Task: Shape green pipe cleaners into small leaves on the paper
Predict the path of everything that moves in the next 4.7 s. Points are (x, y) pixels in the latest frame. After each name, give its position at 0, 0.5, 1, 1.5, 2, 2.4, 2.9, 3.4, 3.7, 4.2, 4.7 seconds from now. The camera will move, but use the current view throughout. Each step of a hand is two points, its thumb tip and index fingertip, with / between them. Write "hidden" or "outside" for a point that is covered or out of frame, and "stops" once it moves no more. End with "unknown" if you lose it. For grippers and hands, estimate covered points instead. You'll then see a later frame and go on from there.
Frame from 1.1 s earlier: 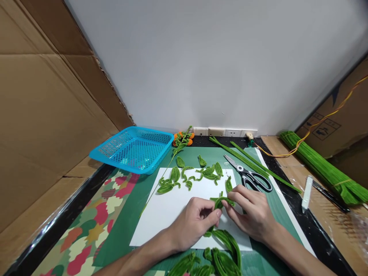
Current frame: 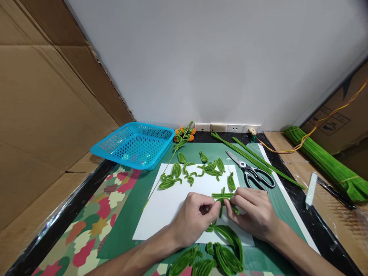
small green pipe cleaner leaf: (222, 201) (224, 197) (223, 197) (220, 192) (222, 195) (221, 200) (222, 203) (222, 214) (221, 213) stops
left hand: (221, 204)/(207, 224) (220, 199)/(213, 208) (218, 202)/(213, 212) (214, 190)/(208, 202) (220, 203)/(213, 204) (222, 203)/(220, 204) (226, 206)/(222, 209) (226, 209)/(219, 214) (225, 208)/(220, 214) (225, 209)/(216, 212) (227, 210)/(219, 216)
right hand: (227, 199)/(236, 214) (231, 194)/(241, 211) (228, 197)/(239, 212) (228, 195)/(229, 196) (230, 195)/(230, 199) (226, 201)/(229, 206) (227, 200)/(235, 212) (224, 203)/(233, 215) (224, 201)/(228, 207) (224, 201)/(226, 207) (225, 204)/(224, 209)

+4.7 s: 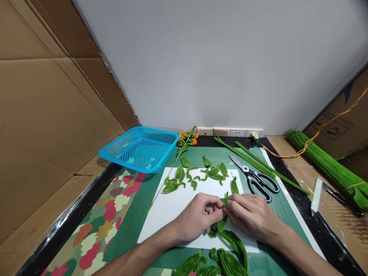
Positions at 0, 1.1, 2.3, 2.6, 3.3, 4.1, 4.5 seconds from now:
small green pipe cleaner leaf: (223, 217) (226, 202) (209, 178) (201, 172) hidden hidden hidden
short green pipe cleaner piece: (227, 195) (227, 195) (227, 195) (227, 195) (227, 206) (226, 195) (232, 188)
left hand: (232, 214)/(223, 220) (227, 199)/(228, 200) (213, 182)/(210, 187) (206, 178)/(206, 173) (202, 181)/(191, 159) (225, 199)/(225, 197) (224, 195)/(221, 193)
right hand: (229, 208)/(229, 213) (235, 197)/(226, 196) (247, 188)/(240, 180) (246, 191)/(237, 189) (236, 211)/(228, 210) (233, 197)/(231, 199) (237, 191)/(234, 190)

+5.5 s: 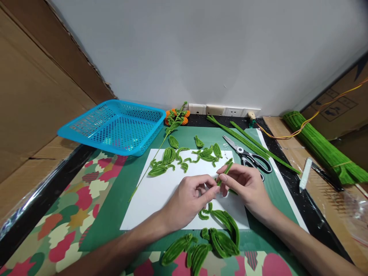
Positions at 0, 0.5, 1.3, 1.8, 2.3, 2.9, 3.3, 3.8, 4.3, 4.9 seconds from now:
short green pipe cleaner piece: (222, 179) (221, 178) (214, 181) (212, 185) (213, 183) (208, 189) (209, 175) (209, 173) (210, 175) (213, 179)
left hand: (222, 187)/(219, 196) (217, 188)/(214, 193) (209, 185)/(211, 191) (209, 185)/(211, 191) (209, 186)/(210, 191) (210, 176)/(207, 183) (211, 178)/(211, 183) (209, 177)/(206, 170) (211, 180)/(208, 177) (212, 183)/(211, 181)
right hand: (220, 178)/(219, 177) (220, 175)/(217, 174) (218, 186)/(204, 180) (214, 190)/(209, 198) (214, 189)/(212, 200) (217, 187)/(210, 191) (220, 177)/(215, 181) (218, 177)/(213, 184) (215, 183)/(210, 172) (214, 185)/(212, 177)

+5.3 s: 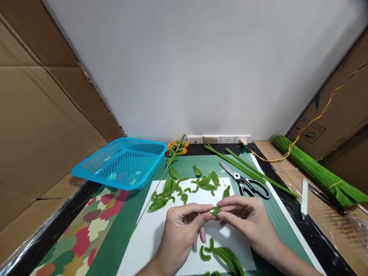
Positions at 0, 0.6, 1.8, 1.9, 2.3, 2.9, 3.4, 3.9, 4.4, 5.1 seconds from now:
left hand: (214, 213)/(215, 208) (215, 214)/(216, 210) (218, 215)/(218, 209) (218, 216)/(220, 210) (219, 219)/(223, 215) (219, 217)/(220, 211) (214, 217)/(220, 216) (210, 215)/(217, 220) (208, 215)/(215, 221) (214, 214)/(216, 213)
right hand: (218, 218)/(217, 208) (219, 217)/(219, 209) (221, 219)/(220, 217) (221, 215)/(220, 217) (223, 214)/(223, 223) (226, 212)/(226, 222) (225, 215)/(227, 228) (222, 220)/(226, 232) stops

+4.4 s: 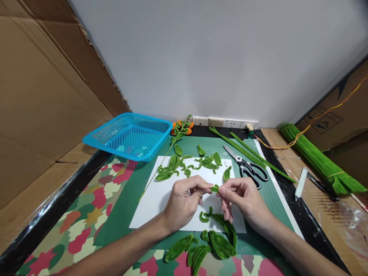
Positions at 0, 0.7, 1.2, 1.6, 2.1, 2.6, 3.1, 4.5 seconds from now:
left hand: (207, 187)/(212, 192) (213, 186)/(214, 186) (219, 190)/(214, 195) (217, 191)/(214, 196) (218, 186)/(212, 192) (219, 188)/(216, 192) (217, 184)/(214, 187) (218, 188)/(212, 190)
right hand: (221, 190)/(220, 202) (219, 191)/(221, 200) (220, 191)/(221, 202) (217, 192)/(220, 202) (227, 192)/(217, 190) (227, 189)/(222, 190) (226, 189)/(223, 193) (221, 188)/(217, 191)

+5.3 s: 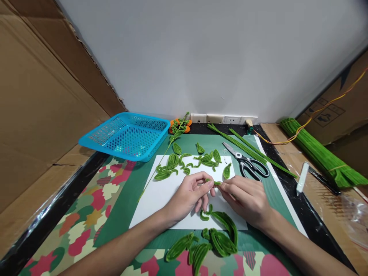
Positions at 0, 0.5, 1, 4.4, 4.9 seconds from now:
left hand: (217, 182)/(214, 189) (220, 187)/(213, 192) (219, 190)/(211, 195) (218, 192)/(213, 197) (219, 192)/(214, 197)

